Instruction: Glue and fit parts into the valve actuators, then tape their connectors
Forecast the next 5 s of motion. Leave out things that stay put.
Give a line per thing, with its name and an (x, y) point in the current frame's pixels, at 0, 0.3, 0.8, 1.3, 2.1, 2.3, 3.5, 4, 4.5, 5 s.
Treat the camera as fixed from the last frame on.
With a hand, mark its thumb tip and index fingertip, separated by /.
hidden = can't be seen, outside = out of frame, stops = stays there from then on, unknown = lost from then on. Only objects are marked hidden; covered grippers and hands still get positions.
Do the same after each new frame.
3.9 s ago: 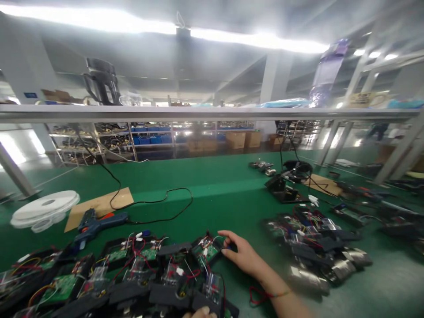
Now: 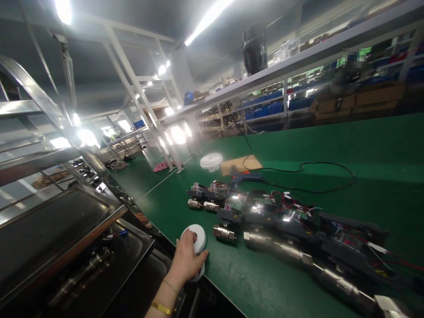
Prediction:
white tape roll: (193, 239) (194, 240) (193, 240) (241, 254) outside outside (419, 303) (287, 272) stops
black valve actuator with steel valve: (396, 287) (396, 287) (396, 287) outside outside outside outside outside outside outside
left hand: (204, 250)/(199, 243) (195, 255)/(198, 244) (193, 255)/(198, 243) unknown

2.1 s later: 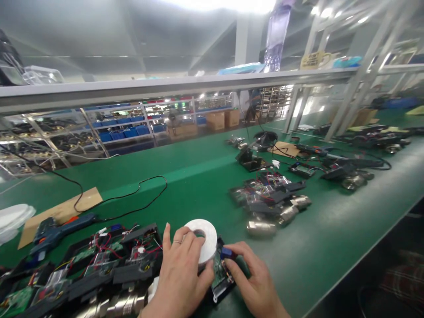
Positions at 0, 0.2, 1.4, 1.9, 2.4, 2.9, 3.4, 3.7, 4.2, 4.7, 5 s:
white tape roll: (198, 240) (198, 241) (172, 260) outside stops
black valve actuator with steel valve: (217, 272) (219, 273) (211, 269) (191, 282) (190, 272) (192, 269) (193, 267) stops
left hand: (207, 256)/(210, 248) (207, 256)/(209, 247) (175, 282)/(172, 260) unknown
right hand: (228, 258)/(222, 250) (227, 260)/(220, 254) (224, 247)/(221, 249) (226, 252)/(219, 248) (222, 262)/(212, 264) (220, 267)/(217, 270) (218, 270)/(213, 275) (220, 272)/(211, 275) (224, 271)/(212, 277) (227, 267)/(224, 268) (226, 265)/(222, 271)

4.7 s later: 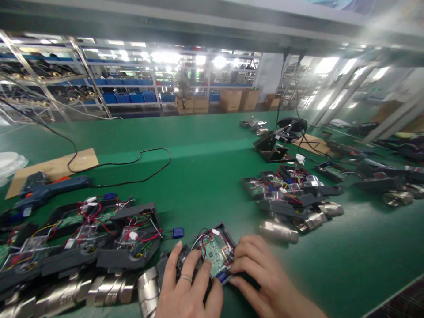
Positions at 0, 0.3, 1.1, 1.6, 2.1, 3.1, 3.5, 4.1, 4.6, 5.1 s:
black valve actuator with steel valve: (195, 262) (194, 262) (194, 263) (199, 250) (213, 244) (229, 224) stops
black valve actuator with steel valve: (126, 254) (126, 254) (126, 254) (126, 254) (131, 242) (147, 267) (143, 276) (139, 298) (144, 300) (153, 280)
right hand: (235, 272)/(232, 274) (233, 269)/(228, 275) (233, 261)/(228, 261) (224, 241)/(222, 232) (220, 212)/(218, 202) (173, 229)/(180, 223) (180, 311)/(168, 301) (205, 285)/(197, 275) outside outside

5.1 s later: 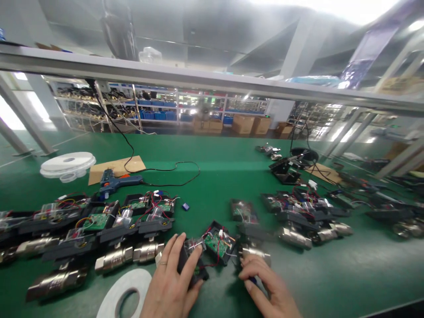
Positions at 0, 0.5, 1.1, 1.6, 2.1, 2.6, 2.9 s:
white tape roll: (126, 299) (126, 299) (126, 306) (124, 307) (136, 306) (217, 248) (217, 242)
black valve actuator with steel valve: (200, 256) (200, 267) (195, 262) (196, 264) (195, 265) (219, 267) (217, 267)
left hand: (189, 271)/(199, 248) (183, 282)/(198, 249) outside/(124, 309) outside/(134, 309) outside/(145, 308) (215, 265)/(217, 250) (210, 260)/(216, 246)

